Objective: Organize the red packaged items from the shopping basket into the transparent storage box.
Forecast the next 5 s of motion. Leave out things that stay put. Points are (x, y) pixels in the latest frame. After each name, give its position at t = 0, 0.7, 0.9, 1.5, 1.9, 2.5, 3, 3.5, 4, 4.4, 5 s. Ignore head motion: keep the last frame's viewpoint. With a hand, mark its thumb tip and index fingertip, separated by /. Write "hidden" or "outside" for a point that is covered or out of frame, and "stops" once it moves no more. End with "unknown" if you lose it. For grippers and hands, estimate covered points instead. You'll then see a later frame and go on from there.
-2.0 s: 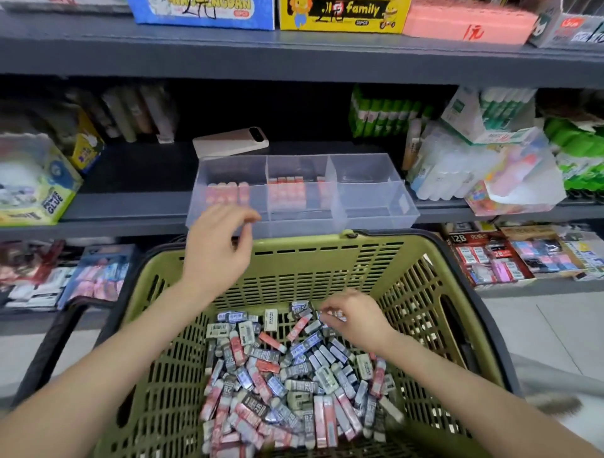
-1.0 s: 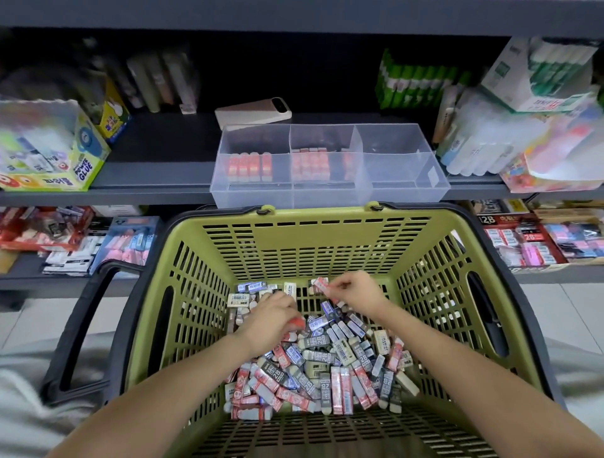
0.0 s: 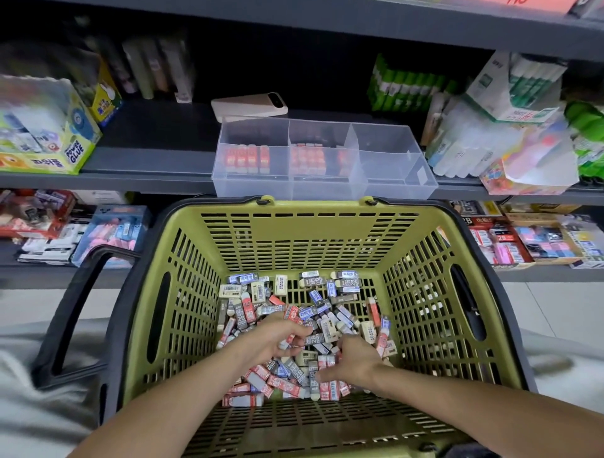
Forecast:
bunch of red packaged erasers: (329, 381) (329, 376) (324, 336) (272, 261) (229, 230) (204, 185) (193, 123) (190, 121) (185, 121) (212, 121) (233, 127)
red packaged eraser: (277, 301) (277, 301) (277, 301) (277, 301) (280, 300) (291, 238) (276, 136) (282, 153) hidden hidden hidden
red packaged eraser: hidden hidden hidden hidden hidden hidden hidden hidden (208, 124) (308, 104) (329, 155)
left hand: (315, 334)/(301, 325) (321, 325)/(313, 327) (324, 300)/(324, 313) (293, 255)/(295, 251) (247, 215)/(257, 215) (227, 172)/(235, 168) (215, 102)/(212, 104) (207, 102)/(209, 105) (190, 98)/(200, 105) (223, 98)/(229, 105) (245, 107)/(247, 112)
right hand: (312, 375)/(335, 348) (316, 375)/(314, 354) (316, 335)/(315, 324) (309, 292)/(305, 285) (281, 313)/(284, 295) (290, 245)/(287, 239) (275, 123)/(273, 112) (275, 131)/(280, 137) (190, 133)/(210, 121) (302, 101)/(318, 122) (325, 144)/(341, 143)

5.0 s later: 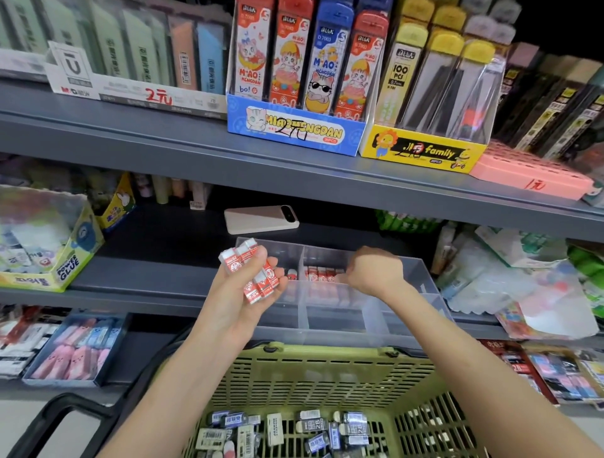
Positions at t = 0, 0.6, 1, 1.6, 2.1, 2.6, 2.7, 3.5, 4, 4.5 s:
bunch of red packaged erasers: (251, 271) (254, 291) (230, 278) (274, 265) (302, 242) (308, 243) (310, 245) (289, 242) (271, 246) (257, 259)
red packaged eraser: hidden (276, 293) (354, 257) (343, 271) (344, 272) (349, 273) (349, 273) (340, 278) hidden hidden
left hand: (267, 254)/(265, 248) (282, 280)/(290, 274) (257, 266)/(252, 257) (302, 255)/(292, 246) (326, 242)/(317, 233) (328, 242)/(323, 234) (332, 244)/(325, 236) (311, 234)/(309, 231) (292, 234)/(291, 229) (273, 236)/(274, 245)
right hand: (338, 270)/(354, 270) (263, 253)/(264, 265) (352, 232)/(355, 230) (334, 257)/(336, 250) (336, 273)/(338, 260) (343, 265)/(343, 254) (343, 264)/(343, 253) (345, 268)/(338, 273) (339, 263)/(346, 284) (313, 257)/(317, 267)

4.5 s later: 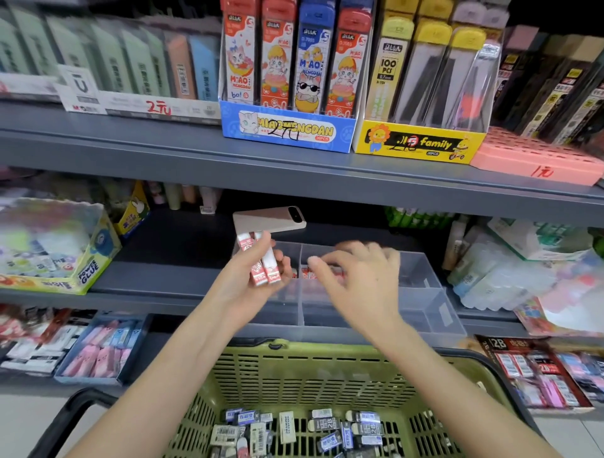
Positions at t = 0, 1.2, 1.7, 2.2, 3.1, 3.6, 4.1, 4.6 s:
bunch of red packaged erasers: (259, 259) (210, 274) (216, 281) (186, 278) (181, 274) (209, 271) hidden hidden
red packaged eraser: hidden (229, 271) (242, 270) (287, 258) (286, 276) (290, 278) stops
red packaged eraser: hidden hidden hidden hidden hidden (217, 269) (315, 240) (314, 272)
red packaged eraser: hidden hidden hidden hidden hidden (201, 266) (219, 263) (239, 269)
left hand: (273, 235)/(276, 244) (217, 244)/(242, 248) (226, 252)/(254, 243) (195, 245)/(194, 260) (189, 242)/(196, 254) (217, 260)/(232, 250) (222, 254)/(241, 247) (245, 255)/(250, 243)
right hand: (314, 255)/(320, 265) (315, 268)/(329, 279) (246, 277)/(251, 284) (280, 249)/(285, 237) (278, 257)/(278, 260) (223, 253)/(221, 262) (321, 227)/(320, 238) (306, 264)/(323, 272)

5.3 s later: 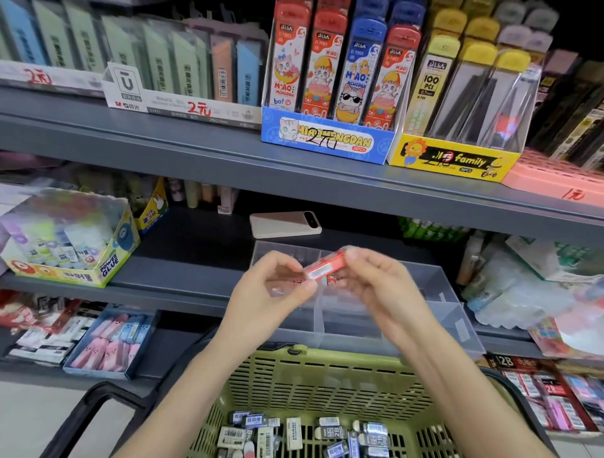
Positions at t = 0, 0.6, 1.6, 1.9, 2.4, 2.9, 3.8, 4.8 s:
red packaged eraser: (326, 265) (346, 279) hidden hidden hidden hidden hidden hidden
red packaged eraser: hidden hidden outside (248, 457) (248, 456) (212, 437) (215, 438) hidden
left hand: (316, 282)/(301, 277) (277, 304)/(267, 266) (232, 369)/(226, 335) (230, 412)/(239, 404) (252, 432)/(248, 397) (218, 412)/(240, 400) (222, 408)/(244, 404) (267, 447)/(267, 436)
right hand: (343, 253)/(333, 256) (343, 273)/(341, 274) outside outside outside outside outside outside

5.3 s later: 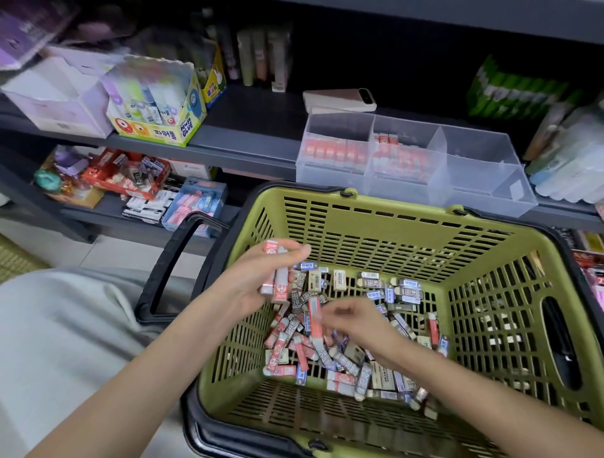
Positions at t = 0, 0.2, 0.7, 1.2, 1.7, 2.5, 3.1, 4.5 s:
bunch of red packaged erasers: (275, 272) (289, 286) (257, 259) (259, 258) (260, 255) (261, 257) (311, 242) (265, 141)
red packaged eraser: (315, 317) (298, 300) (269, 264) (271, 261) (272, 259) (273, 259) hidden hidden
red packaged eraser: hidden hidden hidden hidden hidden (301, 335) (368, 229) (313, 142)
left hand: (315, 254)/(308, 251) (332, 276)/(323, 269) (284, 237)/(286, 231) (287, 236)/(287, 229) (286, 232)/(286, 231) (287, 233)/(284, 232) (343, 227)/(352, 226) (265, 103)/(279, 108)
right hand: (313, 318)/(314, 327) (298, 288)/(294, 289) (289, 365)/(312, 342) (290, 358)/(313, 346) (291, 337)/(309, 335) (294, 339)/(308, 340) (325, 236)/(329, 241) (318, 129)/(319, 131)

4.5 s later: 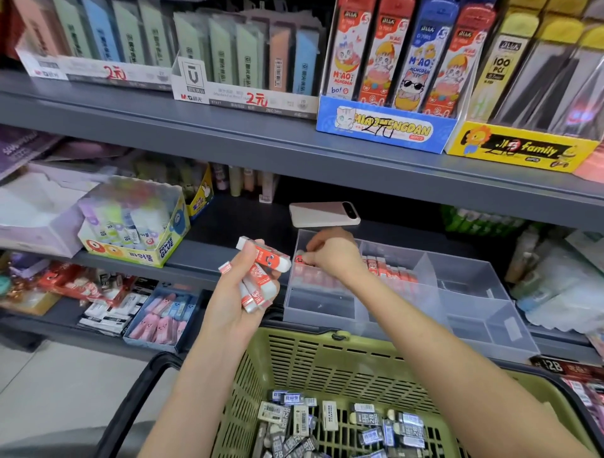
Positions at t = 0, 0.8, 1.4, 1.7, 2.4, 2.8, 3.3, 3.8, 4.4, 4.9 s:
bunch of red packaged erasers: (251, 280) (259, 289) (252, 286) (257, 286) (264, 295) (272, 298) (275, 298) (298, 311) (344, 336) (338, 337)
red packaged eraser: (269, 258) (278, 270) (316, 261) stops
red packaged eraser: hidden hidden (266, 265) (270, 267) (352, 242) (396, 272) hidden hidden hidden hidden
red packaged eraser: hidden hidden hidden hidden (276, 297) (288, 301) (292, 300) (339, 286) (412, 266) (402, 272)
left hand: (253, 245)/(268, 243) (250, 248)/(273, 254) (242, 247)/(262, 253) (246, 247)/(267, 253) (268, 251)/(289, 257) (278, 257)/(297, 263) (278, 254)/(296, 267) (318, 272)/(324, 284) (380, 303)/(376, 311) (367, 299)/(364, 310)
right hand: (305, 252)/(306, 252) (292, 274)/(291, 270) (322, 251)/(321, 249) (311, 259)/(311, 248) (355, 251)/(360, 260) (394, 264)/(414, 266) (379, 250)/(387, 268) (332, 288)/(334, 280) (407, 241)/(421, 246) (411, 260)/(402, 265)

